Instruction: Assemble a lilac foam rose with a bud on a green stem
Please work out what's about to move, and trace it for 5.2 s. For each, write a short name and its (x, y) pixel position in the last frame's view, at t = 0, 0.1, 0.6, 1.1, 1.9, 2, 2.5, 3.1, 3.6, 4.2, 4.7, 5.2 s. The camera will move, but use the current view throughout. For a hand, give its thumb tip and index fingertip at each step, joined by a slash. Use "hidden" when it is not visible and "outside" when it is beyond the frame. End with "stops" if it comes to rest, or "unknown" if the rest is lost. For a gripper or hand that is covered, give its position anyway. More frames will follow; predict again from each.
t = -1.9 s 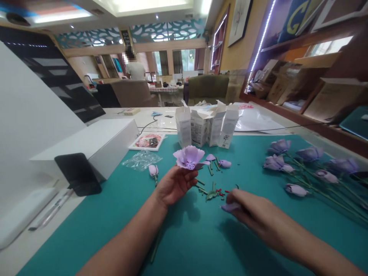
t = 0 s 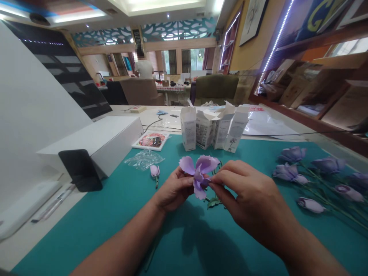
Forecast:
open lilac foam rose head: (198, 175) (198, 175) (199, 175) (190, 164) (188, 168) (188, 167) (190, 166) (193, 168) (194, 172) (193, 175) (193, 175) (194, 170)
lilac foam petal: (206, 181) (206, 181) (206, 178) (205, 172) (197, 183) (197, 184) (193, 180) hidden hidden hidden hidden hidden
lilac foam petal: (215, 162) (215, 162) (215, 162) (215, 162) (219, 161) (219, 161) (221, 161) (201, 171) (202, 175) (201, 179) (199, 177) (200, 173)
left hand: (198, 181)/(197, 168) (199, 180)/(197, 168) (199, 179)/(197, 168) (190, 170)/(189, 162) (181, 164)/(189, 168) (182, 163)/(191, 168) (187, 164)/(192, 170) (192, 164)/(198, 169) (191, 170)/(192, 176) (190, 173)/(191, 177) (192, 176)/(194, 177) (191, 171)/(191, 173)
right hand: (216, 179)/(212, 189) (215, 178)/(211, 188) (211, 178)/(208, 186) (242, 157)/(232, 155) (216, 160)/(215, 163) (216, 158)/(216, 161) (223, 164)/(221, 168) (209, 172)/(205, 178) (209, 173)/(208, 184) (212, 174)/(207, 188) (208, 176)/(205, 184) (216, 167)/(208, 169)

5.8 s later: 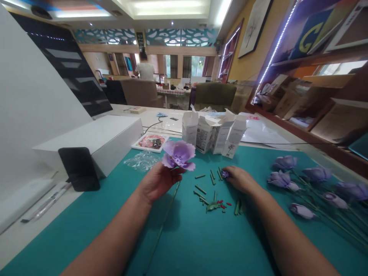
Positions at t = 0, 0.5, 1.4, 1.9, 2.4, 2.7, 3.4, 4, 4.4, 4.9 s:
open lilac foam rose head: (179, 156) (194, 173) (196, 176) (192, 175) (197, 176) (196, 176) (197, 176) (197, 178) stops
lilac foam rose centre bud: (225, 174) (225, 173) (211, 177) (211, 177) (212, 177) (210, 178) (210, 178) (211, 180) (210, 182) (207, 180)
left hand: (176, 160)/(177, 160) (192, 177)/(195, 171) (197, 180)/(192, 180) (198, 178)/(195, 174) (199, 179)/(197, 175) (200, 181)/(195, 175) (201, 181)/(196, 177) (200, 187)/(196, 183) (199, 183)/(196, 184) (199, 182)/(196, 183)
right hand: (230, 178)/(222, 171) (218, 179)/(216, 168) (216, 178)/(205, 179) unknown

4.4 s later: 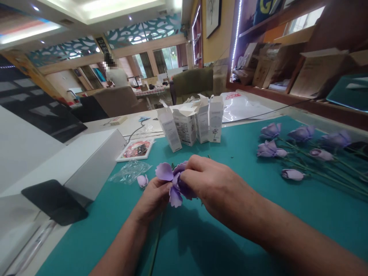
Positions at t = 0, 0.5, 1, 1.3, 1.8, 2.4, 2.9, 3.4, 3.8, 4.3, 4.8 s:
open lilac foam rose head: (174, 182) (174, 181) (161, 182) (161, 184) (161, 182) (163, 187) (166, 186) (171, 180) (172, 178) stops
lilac foam rose centre bud: (181, 182) (179, 180) (164, 179) (165, 180) (166, 179) (172, 179) (174, 179) (179, 175) (182, 174) stops
left hand: (176, 184)/(177, 184) (175, 183)/(176, 183) (161, 181)/(164, 169) (159, 184)/(159, 171) (164, 181)/(162, 172) (161, 184)/(161, 174) (163, 183)/(163, 175) (172, 183)/(169, 179) (174, 181)/(173, 173) (177, 182)/(175, 176) (178, 185)/(173, 181)
right hand: (195, 182)/(190, 194) (190, 181)/(189, 191) (176, 185)/(168, 188) (176, 192)/(163, 194) (177, 185)/(167, 190) (184, 178)/(174, 183) (185, 178)/(174, 185) (188, 173)/(179, 179) (190, 169)/(185, 179) (189, 170)/(184, 180) (188, 176)/(187, 186)

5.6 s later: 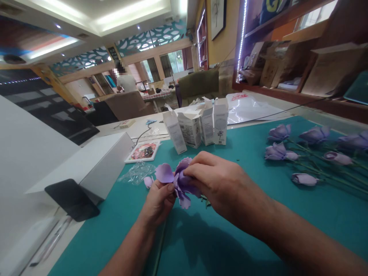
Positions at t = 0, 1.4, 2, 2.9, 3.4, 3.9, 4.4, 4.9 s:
open lilac foam rose head: (178, 181) (175, 185) (176, 180) (172, 174) (176, 174) (178, 171) (192, 158) (199, 155)
lilac foam rose centre bud: (185, 179) (185, 184) (184, 182) (180, 172) (182, 175) (183, 172) (198, 159) (204, 155)
long green stem: (163, 232) (163, 232) (163, 232) (163, 232) (163, 232) (163, 232) (165, 225) (151, 195)
left hand: (178, 185)/(180, 179) (179, 187)/(175, 189) (175, 184)/(177, 175) (170, 179)/(172, 172) (171, 181)/(171, 171) (172, 178)/(174, 169) (177, 175)/(173, 182) (176, 169)/(178, 173)
right hand: (192, 177)/(187, 186) (190, 180)/(191, 195) (189, 178)/(186, 191) (187, 174)/(182, 165) (185, 173)/(182, 168) (186, 171)/(183, 168) (197, 156)/(197, 154) (204, 152)/(204, 152)

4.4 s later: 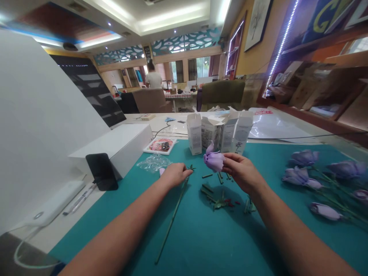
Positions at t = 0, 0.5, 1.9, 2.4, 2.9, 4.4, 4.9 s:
open lilac foam rose head: (213, 159) (219, 158) (213, 166) (212, 166) (215, 136) (218, 115) (224, 121)
lilac foam rose centre bud: (218, 161) (224, 160) (218, 166) (217, 166) (223, 135) (219, 103) (226, 111)
long green stem: (175, 212) (169, 183) (152, 175) (153, 179) (178, 168) (189, 210) (190, 214)
left hand: (192, 172)/(187, 177) (193, 166)/(194, 171) (186, 170)/(187, 174) (189, 170)/(188, 176) (198, 155)/(198, 166) (212, 156)/(213, 169) (214, 160)/(216, 173)
right hand: (219, 158)/(218, 157) (225, 156)/(223, 156) (217, 164)/(216, 162) (216, 163)/(214, 162) (246, 133)/(237, 126) (278, 72)/(226, 88) (286, 78)/(236, 90)

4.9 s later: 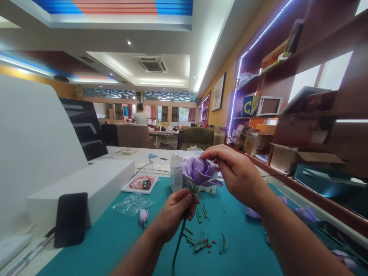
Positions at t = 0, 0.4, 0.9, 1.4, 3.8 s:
open lilac foam rose head: (199, 172) (197, 166) (191, 160) (198, 177) hidden
lilac foam rose centre bud: (200, 166) (197, 160) (191, 154) (200, 172) hidden
long green stem: (182, 229) (183, 227) (185, 222) (162, 233) hidden
left hand: (195, 194)/(196, 204) (194, 189)/(195, 199) (192, 184)/(194, 190) (182, 197)/(184, 210) unknown
right hand: (217, 160)/(202, 162) (217, 156)/(203, 153) (196, 199)/(196, 207) (208, 168)/(200, 166) unknown

